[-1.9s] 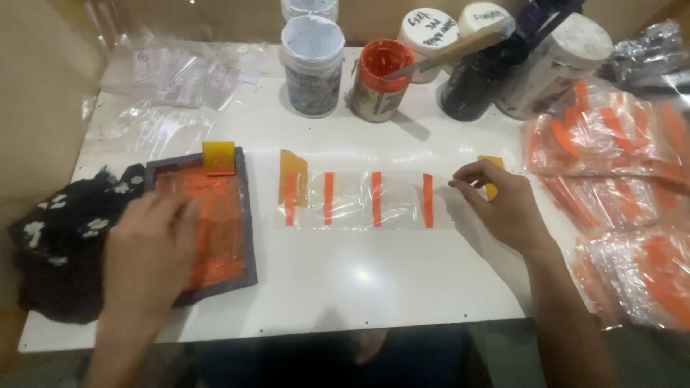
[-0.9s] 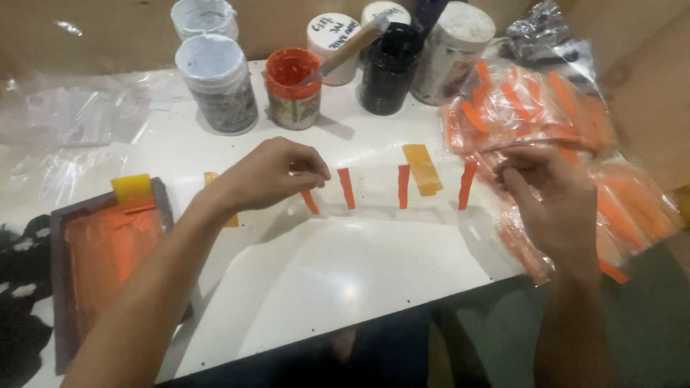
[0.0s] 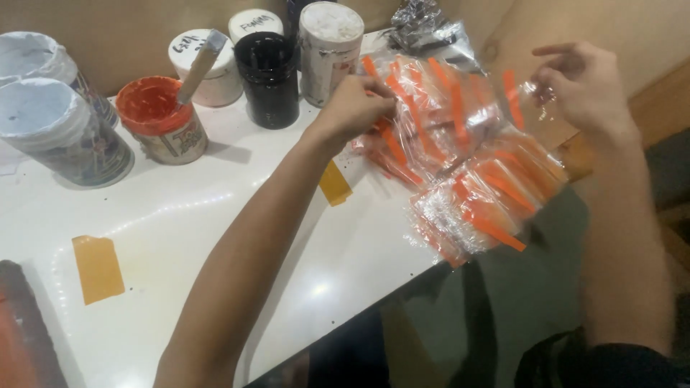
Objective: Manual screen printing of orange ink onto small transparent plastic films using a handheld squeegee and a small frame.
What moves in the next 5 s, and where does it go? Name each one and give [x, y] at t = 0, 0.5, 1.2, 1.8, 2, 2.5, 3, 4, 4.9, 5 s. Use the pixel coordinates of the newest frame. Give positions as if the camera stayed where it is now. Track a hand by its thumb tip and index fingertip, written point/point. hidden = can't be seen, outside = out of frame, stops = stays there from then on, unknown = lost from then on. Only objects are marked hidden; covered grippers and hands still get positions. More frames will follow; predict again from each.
clear plastic film with four orange stripes: [447, 102] [428, 81] [343, 114] stops
clear plastic film strip: outside outside outside outside outside outside outside outside [61, 267] [103, 251]
left hand: [390, 111]/[396, 108] [365, 78]/[373, 70] [359, 77]/[342, 91] [239, 268]/[233, 248] [136, 329]/[130, 303] outside outside outside outside [25, 248]/[22, 219]
right hand: [544, 75]/[532, 57] [500, 57]/[485, 47] [504, 70]/[494, 63] [362, 105]/[362, 113] [245, 228]/[241, 229] [144, 284]/[136, 259] [172, 243]/[161, 226] [171, 242]/[162, 223] [192, 235]/[186, 231] [212, 217]/[199, 203]

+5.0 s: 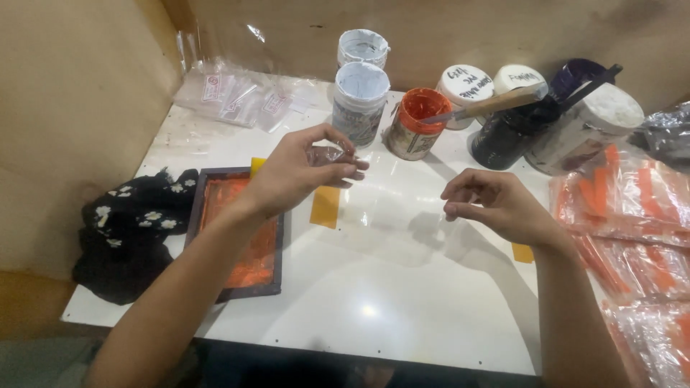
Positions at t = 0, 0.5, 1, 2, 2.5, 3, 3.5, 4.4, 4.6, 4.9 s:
clear plastic film strip: [394, 199] [416, 225] [429, 215] [425, 237] [420, 234] [417, 229] [413, 228] [409, 228] stops
left hand: [355, 172]/[356, 153] [368, 201]/[362, 195] [362, 187]/[357, 192] [404, 277]/[399, 243] [403, 279]/[397, 237] [395, 277]/[380, 230] [383, 266]/[362, 221] [379, 266]/[355, 217] [379, 266]/[355, 216] [357, 282]/[347, 232]
right hand: [447, 214]/[440, 198] [488, 216]/[483, 215] [517, 212]/[511, 219] [413, 229]/[386, 208] [422, 217]/[401, 190] [466, 238]/[461, 218] [467, 242]/[464, 220] [486, 240]/[479, 218] [486, 239]/[480, 218] [491, 222]/[488, 205]

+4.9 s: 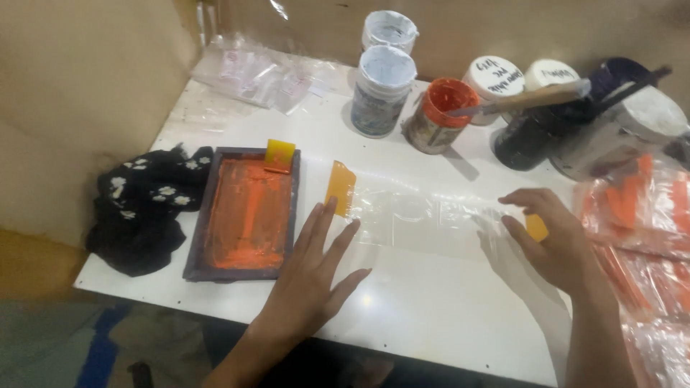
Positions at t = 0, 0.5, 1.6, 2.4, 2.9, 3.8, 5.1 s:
small screen printing frame with orange ink: [247, 213] [247, 214] [374, 216] stops
small yellow squeegee: [280, 155] [280, 155] [280, 155] [280, 155] [280, 155] [367, 183] [362, 188]
left hand: [365, 273]/[358, 222] [207, 235]/[197, 227] [335, 230]/[325, 221] [334, 230]/[316, 220] [382, 269]/[327, 203] stops
right hand: [508, 221]/[505, 203] [344, 182]/[340, 171] [416, 221]/[420, 200] [403, 225]/[411, 205] [407, 186]/[407, 154] [370, 191]/[366, 185] [368, 200]/[361, 188]

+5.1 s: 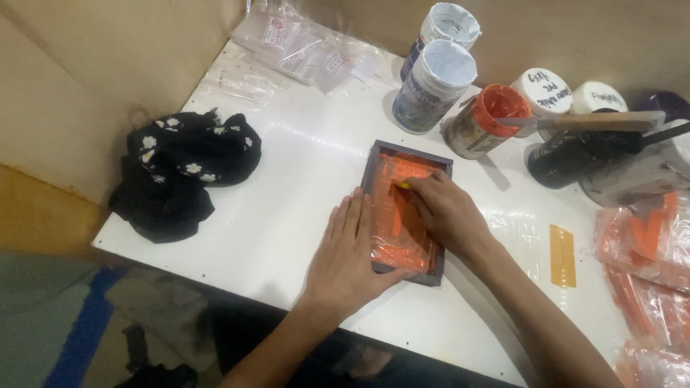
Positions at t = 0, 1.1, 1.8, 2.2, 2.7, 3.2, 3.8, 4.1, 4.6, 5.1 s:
small screen printing frame with orange ink: [404, 213] [405, 215] [404, 214] [406, 214] [407, 214] [387, 192] [430, 210] [459, 226] [449, 226] [454, 227]
small yellow squeegee: [403, 184] [405, 197] [427, 163] [423, 160] [423, 160] [404, 131] [448, 148] [478, 170] [478, 170] [467, 172]
left hand: [418, 271]/[365, 196] [417, 271]/[365, 197] [421, 273]/[367, 197] [422, 272]/[367, 195] [373, 217]/[357, 200] [351, 201]/[345, 192] [391, 211]/[378, 201] [430, 226]/[411, 212] [417, 226]/[402, 216] [464, 284]/[416, 210]
right hand: [409, 197]/[403, 184] [418, 205]/[399, 195] [441, 166]/[427, 161] [452, 156]/[444, 124] [479, 195]/[471, 182] [476, 196]/[465, 183] [542, 195]/[520, 185] [499, 224]/[496, 218] [486, 227]/[488, 219] [474, 180]/[469, 148]

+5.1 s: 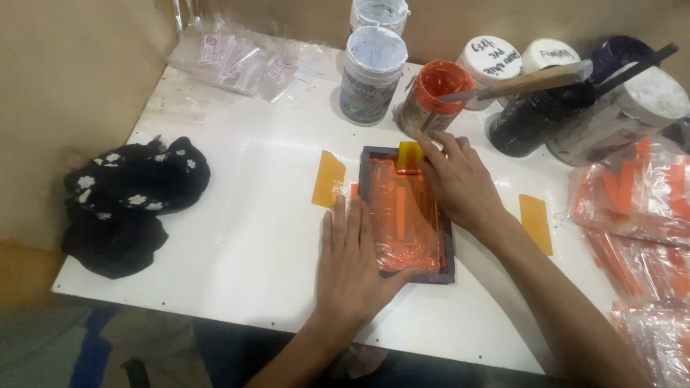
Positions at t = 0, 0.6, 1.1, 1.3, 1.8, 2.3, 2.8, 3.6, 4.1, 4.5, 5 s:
small screen printing frame with orange ink: [405, 214] [401, 214] [397, 211] [398, 213] [398, 213] [397, 211] [400, 213] [400, 216] [403, 214] [405, 210] [366, 180]
small yellow squeegee: [410, 156] [402, 173] [403, 236] [397, 182] [401, 237] [401, 246] [400, 205] [418, 158] [418, 158] [418, 145] [367, 107]
left hand: [424, 271]/[365, 204] [429, 271]/[363, 201] [428, 271]/[363, 203] [428, 269]/[364, 201] [429, 274]/[365, 205] [426, 270]/[365, 203] [428, 271]/[364, 205] [429, 272]/[362, 205] [378, 236]/[355, 242] [360, 235]/[354, 251] [322, 214]/[316, 237]
right hand: [423, 163]/[414, 131] [412, 180]/[409, 172] [422, 248]/[413, 234] [414, 189]/[406, 177] [420, 249]/[400, 238] [414, 257]/[401, 240] [411, 214]/[406, 203] [429, 154]/[426, 119] [480, 171]/[462, 157] [473, 179]/[460, 156] [490, 181]/[463, 155]

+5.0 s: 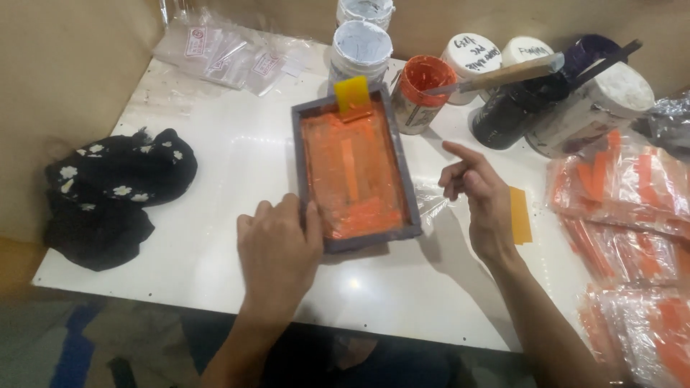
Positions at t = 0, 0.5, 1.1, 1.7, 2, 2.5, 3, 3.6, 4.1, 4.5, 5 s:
clear plastic film strip: [426, 203] [426, 203] [385, 204] [343, 201] [345, 200] [345, 200] [343, 202] [340, 198] stops
small screen printing frame with orange ink: [354, 169] [442, 191] [464, 206] [406, 215] [406, 209] stops
small yellow squeegee: [354, 98] [450, 125] [468, 146] [416, 157] [417, 151] [417, 151] [417, 154] [415, 147] [415, 147] [415, 147] [419, 155]
left hand: [310, 203]/[305, 226] [389, 208]/[367, 221] [297, 229]/[304, 203] [286, 227]/[291, 207] [286, 230]/[290, 210] [341, 231]/[323, 174] [313, 180]/[312, 175] [289, 196]/[300, 177] [288, 195]/[299, 177] [290, 191]/[295, 168] [387, 272]/[372, 171]
right hand: [472, 168]/[447, 145] [479, 191]/[484, 177] [500, 206]/[497, 203] [442, 214]/[447, 205] [440, 208]/[448, 199] [444, 178]/[448, 150] [423, 161]/[421, 145] [435, 196]/[448, 169] [441, 197]/[446, 172] [440, 191]/[454, 170] [425, 160]/[425, 148]

